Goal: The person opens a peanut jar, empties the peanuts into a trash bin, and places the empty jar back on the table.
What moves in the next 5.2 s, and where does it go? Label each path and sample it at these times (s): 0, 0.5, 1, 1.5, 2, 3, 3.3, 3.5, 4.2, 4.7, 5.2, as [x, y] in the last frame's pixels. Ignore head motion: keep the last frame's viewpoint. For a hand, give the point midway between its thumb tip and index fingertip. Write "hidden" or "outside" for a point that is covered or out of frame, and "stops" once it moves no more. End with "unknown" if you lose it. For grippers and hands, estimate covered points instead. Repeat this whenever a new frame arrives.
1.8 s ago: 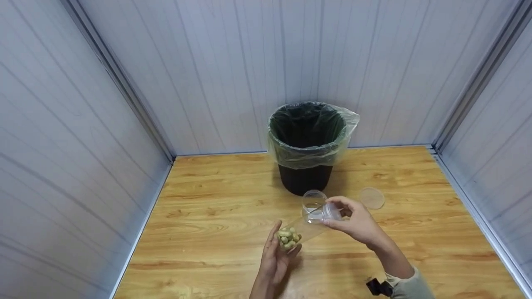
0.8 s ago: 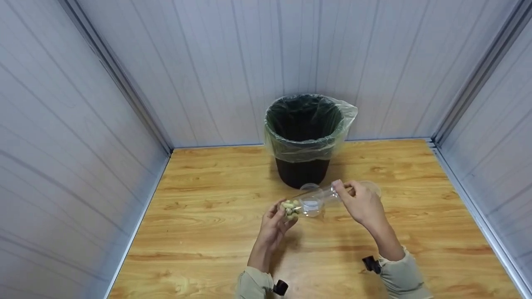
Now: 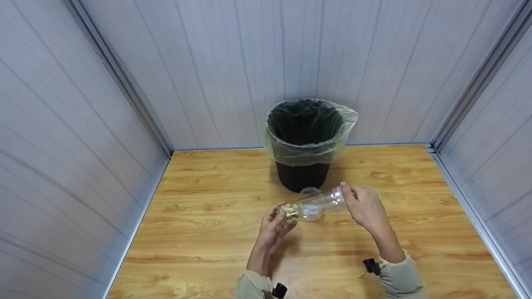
tall clear plastic jar: [311, 205] [309, 209] [309, 211] [313, 214] [310, 216] [302, 220] [302, 220] [302, 221] [298, 223] [294, 225] [289, 221]
small translucent jar lid: [340, 196] [337, 198] [336, 202] [346, 204] [364, 199] [392, 199] [391, 199] [392, 200] [394, 202] stops
bunch of peanuts: [289, 212] [288, 217] [288, 219] [290, 223] [287, 225] [282, 230] [281, 230] [282, 231] [278, 234] [275, 237] [271, 235]
left hand: [283, 206] [282, 209] [282, 213] [284, 216] [281, 217] [274, 222] [273, 222] [274, 223] [270, 225] [266, 229] [262, 226]
right hand: [341, 191] [336, 190] [333, 198] [344, 204] [359, 199] [387, 197] [386, 199] [386, 201] [370, 176] [333, 148] [323, 143]

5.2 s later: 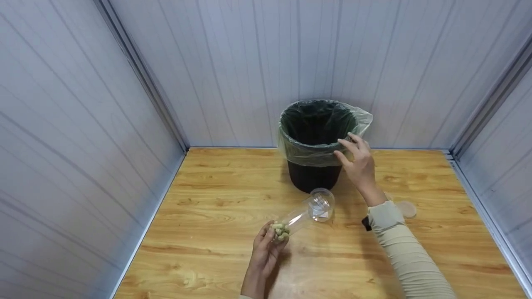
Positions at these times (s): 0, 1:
tall clear plastic jar: [298, 220] [283, 149]
bunch of peanuts: [279, 233] [262, 168]
left hand: [271, 223] [257, 164]

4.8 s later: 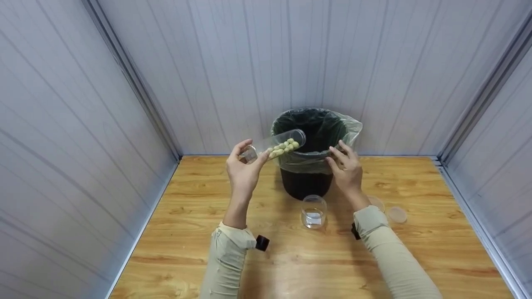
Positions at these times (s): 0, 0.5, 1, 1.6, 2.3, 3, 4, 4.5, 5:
tall clear plastic jar: [274, 145] [274, 145] [275, 144] [275, 143] [276, 143] [274, 140] [276, 153] [273, 161] [273, 167]
bunch of peanuts: [283, 148] [284, 147] [286, 146] [284, 145] [293, 145] [291, 140] hidden hidden hidden
left hand: [258, 145] [259, 143] [261, 142] [261, 141] [263, 140] [262, 138] [262, 165] [267, 176] [271, 181]

